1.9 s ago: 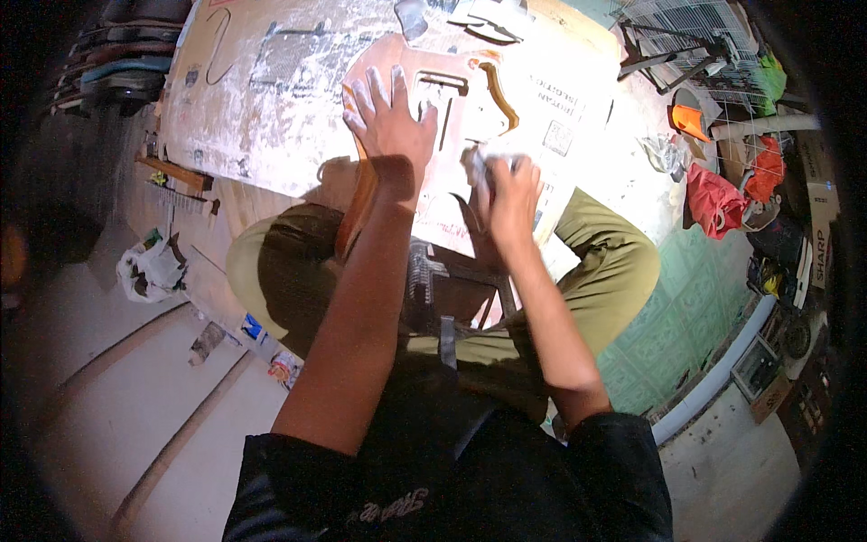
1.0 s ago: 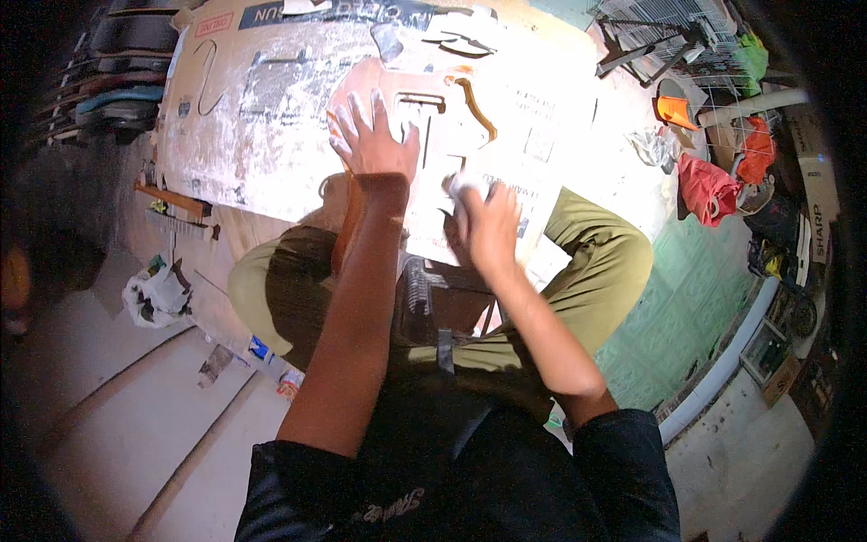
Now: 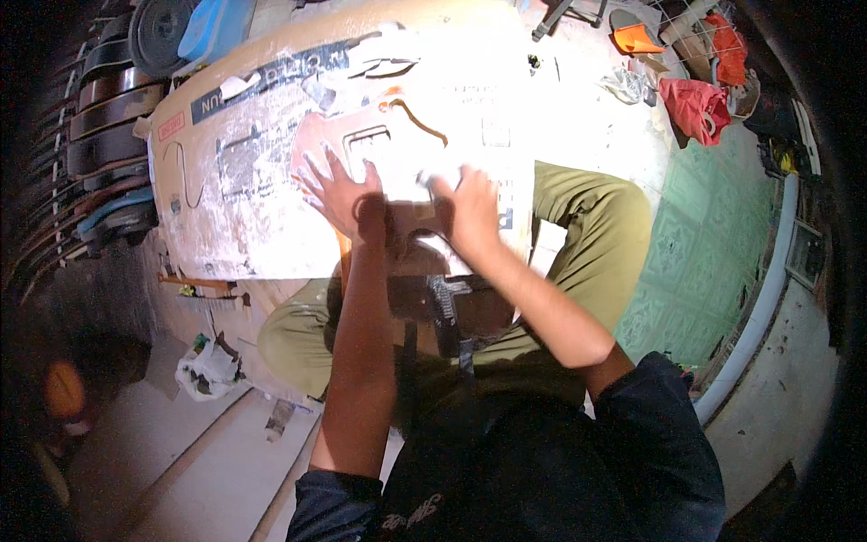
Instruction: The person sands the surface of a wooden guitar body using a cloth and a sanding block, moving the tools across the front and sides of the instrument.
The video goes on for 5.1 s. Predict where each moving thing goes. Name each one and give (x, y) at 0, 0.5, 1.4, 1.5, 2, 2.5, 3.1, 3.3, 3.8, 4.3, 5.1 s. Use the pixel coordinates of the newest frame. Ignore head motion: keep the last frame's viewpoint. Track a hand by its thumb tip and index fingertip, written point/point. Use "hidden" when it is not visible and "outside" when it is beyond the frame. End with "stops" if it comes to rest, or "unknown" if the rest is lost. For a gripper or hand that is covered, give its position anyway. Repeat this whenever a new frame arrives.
sandpaper-wrapped sanding block: (438, 180) (440, 163) (446, 200) (443, 154) (440, 205) (422, 161) (435, 196) (433, 190) (441, 213) (424, 163) (428, 153)
right hand: (446, 193)/(437, 176) (451, 183)/(438, 164) (450, 203)/(436, 191) (452, 178)/(441, 166) (444, 212)/(439, 203) (432, 184)/(425, 176) (438, 208)/(433, 196) (442, 210)/(437, 199) (449, 220)/(439, 208) (436, 192)/(429, 180) (441, 179)/(434, 167)

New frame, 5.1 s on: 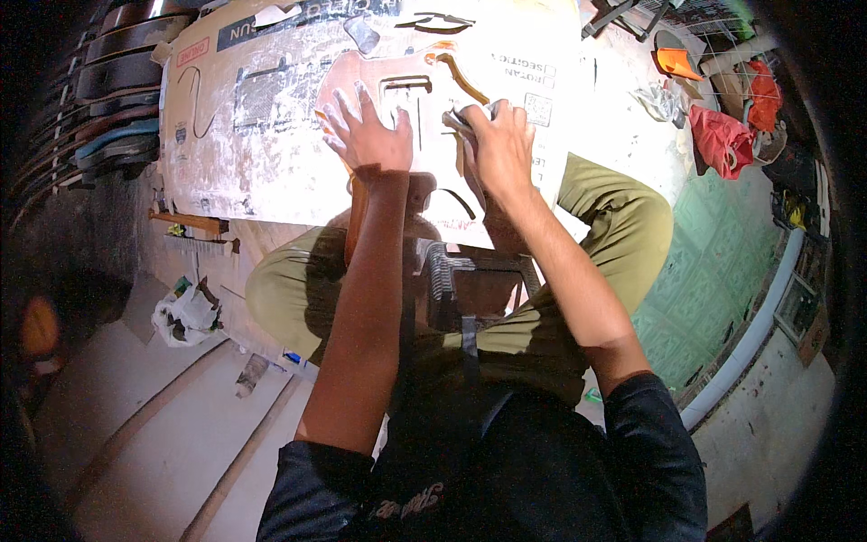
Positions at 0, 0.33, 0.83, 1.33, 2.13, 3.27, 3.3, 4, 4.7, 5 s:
sandpaper-wrapped sanding block: (465, 118) (465, 135) (462, 135) (462, 177) (559, 180) (534, 170) stops
right hand: (474, 146)/(468, 133) (471, 158)/(467, 146) (469, 166)/(466, 150) (472, 197)/(468, 183) (545, 185)/(567, 170) (525, 176)/(543, 161) (526, 176)/(543, 161) (520, 172)/(535, 159) stops

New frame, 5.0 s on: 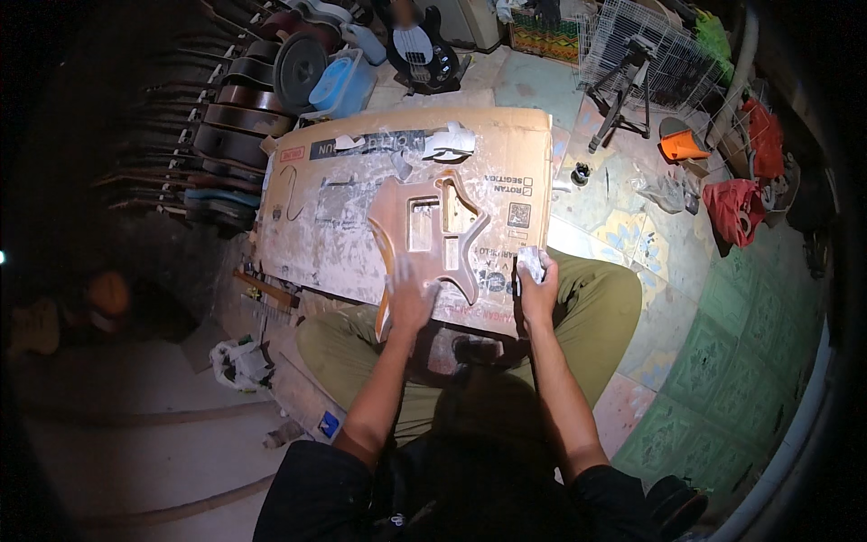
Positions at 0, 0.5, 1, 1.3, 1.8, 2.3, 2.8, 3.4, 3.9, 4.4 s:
sandpaper-wrapped sanding block: (531, 263) (531, 261) (530, 261) (527, 263) (531, 263) (533, 265) (537, 264) (509, 278) (500, 285) (503, 283)
right hand: (520, 264)/(537, 256) (518, 263)/(535, 253) (518, 263)/(534, 254) (515, 264)/(531, 254) (519, 265)/(537, 253) (523, 269)/(540, 253) (528, 271)/(545, 253) (508, 285)/(516, 265) (505, 301)/(494, 285) (502, 297)/(502, 284)

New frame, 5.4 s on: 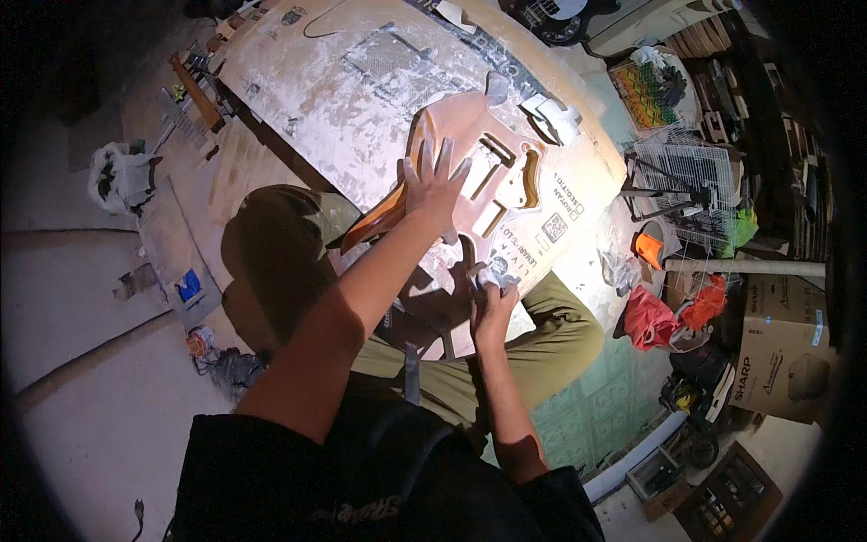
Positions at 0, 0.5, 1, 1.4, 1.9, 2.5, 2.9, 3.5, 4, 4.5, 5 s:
sandpaper-wrapped sanding block: (492, 278) (492, 234) (519, 285) (521, 279) (513, 271) (503, 267) (501, 267) (505, 268) (502, 279) (497, 285) (517, 273)
left hand: (449, 238)/(466, 158) (451, 236)/(468, 158) (465, 281)/(482, 219) (459, 276)/(464, 228) (406, 197)/(380, 161) (421, 232)/(383, 175) (430, 228)/(387, 167) (400, 211)/(386, 138) (492, 275)/(495, 234) (489, 278)/(498, 257) (438, 197)/(430, 140)
right hand: (485, 285)/(486, 271) (485, 261)/(492, 244) (506, 287)/(524, 279) (514, 280)/(534, 272) (506, 274)/(524, 266) (495, 268)/(513, 261) (494, 268)/(511, 260) (495, 268)/(511, 260) (516, 279)/(510, 261) (516, 281)/(493, 266) (509, 268)/(515, 262)

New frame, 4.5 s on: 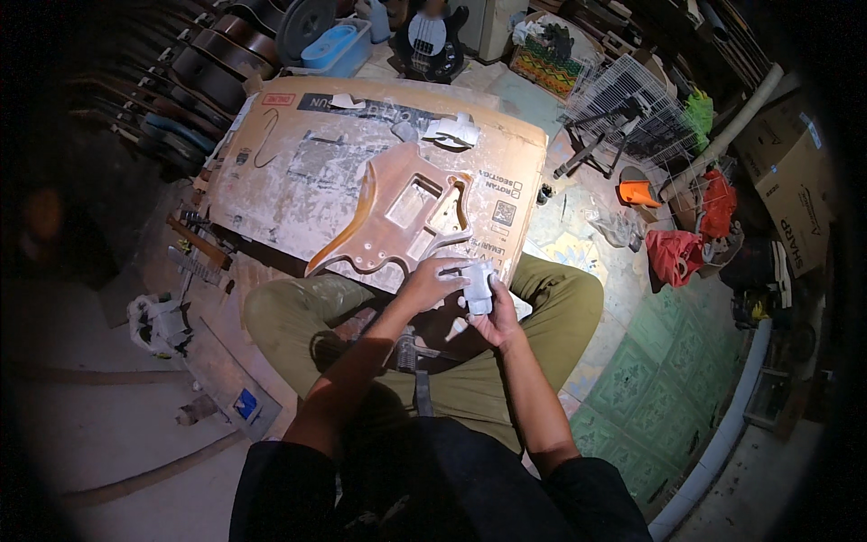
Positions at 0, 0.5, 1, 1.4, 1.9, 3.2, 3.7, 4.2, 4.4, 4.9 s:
wooden guitar body: (398, 215) (402, 216) (412, 215) stops
sandpaper-wrapped sanding block: (478, 287) (499, 272) (492, 226) (466, 258) (471, 247) (477, 235) (457, 253) (469, 243) (488, 228) (487, 235)
left hand: (466, 283)/(466, 263) (402, 244)/(374, 203) (426, 241)/(378, 210) (414, 226)/(379, 201) (411, 227)/(378, 202) (402, 225)/(369, 204) stops
right hand: (493, 275)/(469, 274) (488, 271)/(494, 264) (481, 246)/(485, 230) (465, 262)/(468, 253) (469, 256)/(470, 245) (468, 252)/(468, 242) (453, 260)/(455, 251) (466, 251)/(468, 240) (473, 243)/(474, 235) (483, 243)/(489, 229)

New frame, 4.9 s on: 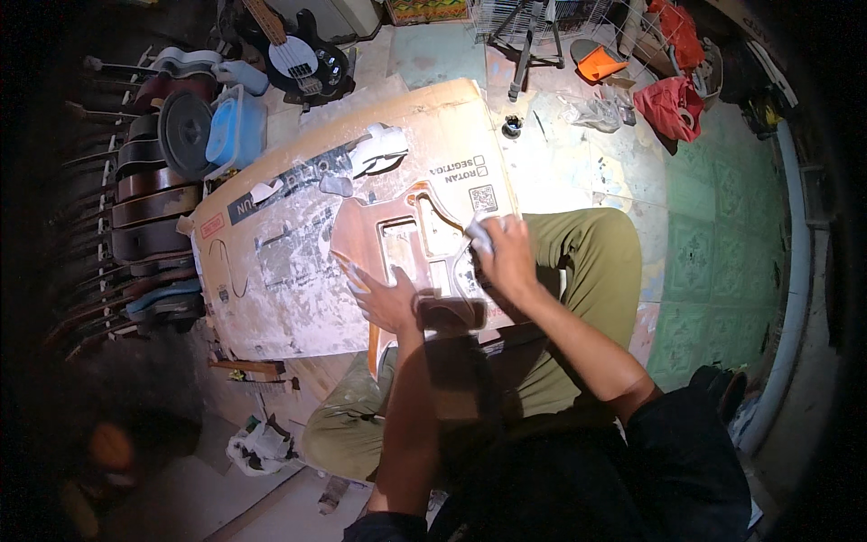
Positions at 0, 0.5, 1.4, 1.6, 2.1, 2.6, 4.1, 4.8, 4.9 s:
sandpaper-wrapped sanding block: (481, 233) (479, 223) (472, 243) (473, 232) (458, 264) (464, 268) (514, 214) (519, 197) (517, 197)
left hand: (395, 269)/(351, 270) (397, 270)/(355, 271) (392, 274)/(351, 274) (391, 272)/(350, 272) (391, 272)/(349, 271) (392, 274)/(349, 272) (447, 276)/(401, 264) (465, 291)/(425, 270) (464, 295)/(422, 276)
right hand: (481, 244)/(479, 226) (476, 251)/(469, 240) (474, 259)/(467, 243) (469, 257)/(468, 242) (467, 268)/(467, 254) (466, 275)/(465, 256) (509, 225)/(519, 202) (510, 206)/(527, 184) (508, 206)/(526, 183)

